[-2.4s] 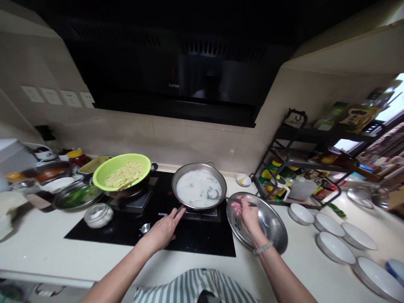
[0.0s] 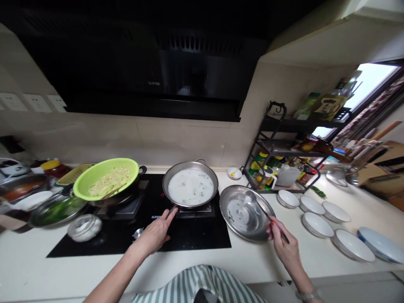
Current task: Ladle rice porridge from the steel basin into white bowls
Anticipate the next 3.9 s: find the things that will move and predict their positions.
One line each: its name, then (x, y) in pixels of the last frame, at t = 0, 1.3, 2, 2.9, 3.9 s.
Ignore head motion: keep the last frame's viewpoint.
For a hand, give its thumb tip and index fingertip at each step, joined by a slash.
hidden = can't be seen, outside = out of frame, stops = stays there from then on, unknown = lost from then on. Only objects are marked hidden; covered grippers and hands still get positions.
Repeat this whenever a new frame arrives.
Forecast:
steel ladle with dark handle: (264, 212) (214, 195) (219, 193) (225, 196) (258, 213)
right hand: (270, 224)/(269, 218) (223, 194)/(221, 195) (233, 190)/(231, 193) (241, 194)/(238, 196) (264, 224)/(262, 218)

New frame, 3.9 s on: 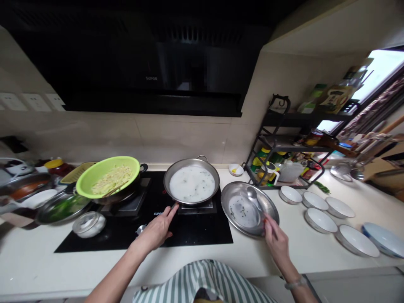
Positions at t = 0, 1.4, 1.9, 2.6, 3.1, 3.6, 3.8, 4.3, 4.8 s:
steel ladle with dark handle: (260, 210) (220, 192) (231, 191) (259, 212) (249, 198) (212, 195) (214, 194) (218, 194) (232, 201)
right hand: (266, 221)/(264, 215) (232, 190)/(231, 192) (246, 191)/(243, 192) (263, 220)/(260, 215) (265, 204)/(259, 202) (218, 195)/(216, 194) (226, 190)/(224, 192) (230, 191)/(229, 193) unknown

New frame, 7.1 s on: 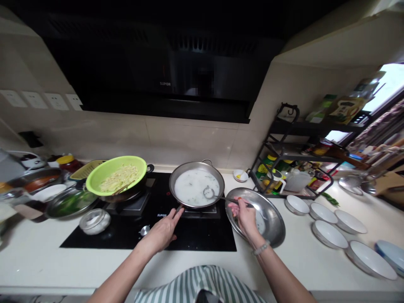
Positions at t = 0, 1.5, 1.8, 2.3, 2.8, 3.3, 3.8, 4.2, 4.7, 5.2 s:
steel ladle with dark handle: (223, 199) (264, 219) (245, 200) (216, 198) (224, 198) (225, 198) (226, 200) (248, 201) (264, 221) (250, 200)
right hand: (237, 197)/(235, 198) (268, 236)/(265, 228) (257, 208)/(252, 203) (224, 199)/(221, 198) (236, 197)/(233, 198) (237, 198)/(235, 199) (240, 198)/(238, 200) (266, 204)/(261, 205) (268, 233)/(268, 227) (264, 207)/(259, 205)

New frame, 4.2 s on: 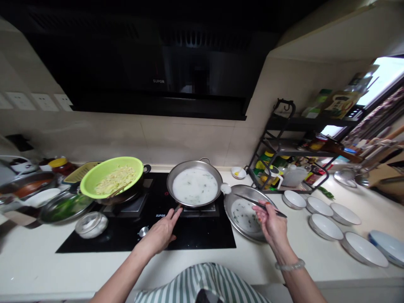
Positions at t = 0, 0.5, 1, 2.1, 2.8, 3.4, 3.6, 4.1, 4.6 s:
steel ladle with dark handle: (246, 199) (262, 217) (248, 198) (223, 194) (245, 200) (264, 212) (266, 215) (231, 197) (217, 196)
right hand: (263, 201)/(259, 202) (266, 229)/(266, 223) (262, 204)/(257, 201) (237, 191)/(234, 193) (262, 202)/(258, 203) (270, 234)/(266, 225) (273, 229)/(271, 223) (244, 200)/(240, 199) (228, 194)/(225, 195)

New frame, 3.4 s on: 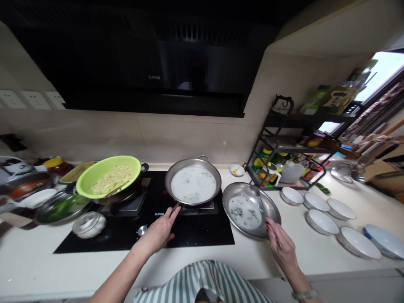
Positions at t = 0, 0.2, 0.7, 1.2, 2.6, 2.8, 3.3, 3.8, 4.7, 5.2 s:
steel ladle with dark handle: (262, 209) (264, 211) (229, 195) (215, 194) (240, 196) (254, 201) (261, 210) (229, 194) (220, 196) (233, 195)
right hand: (268, 230)/(264, 221) (271, 226)/(269, 220) (243, 198)/(238, 196) (226, 192)/(223, 193) (255, 196)/(252, 197) (267, 201)/(264, 203) (264, 221)/(261, 214) (243, 199)/(237, 195) (234, 192)/(232, 194) (249, 194)/(245, 196)

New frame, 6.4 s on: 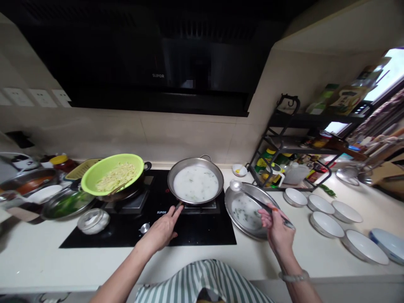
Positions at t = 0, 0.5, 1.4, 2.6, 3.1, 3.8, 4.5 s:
steel ladle with dark handle: (255, 199) (222, 191) (227, 194) (234, 195) (267, 211) (249, 195) (223, 194)
right hand: (271, 207)/(267, 206) (228, 193)/(225, 191) (237, 193)/(234, 194) (251, 195)/(247, 196) (274, 217)/(273, 215) (266, 203)/(261, 201) (234, 190)/(232, 193)

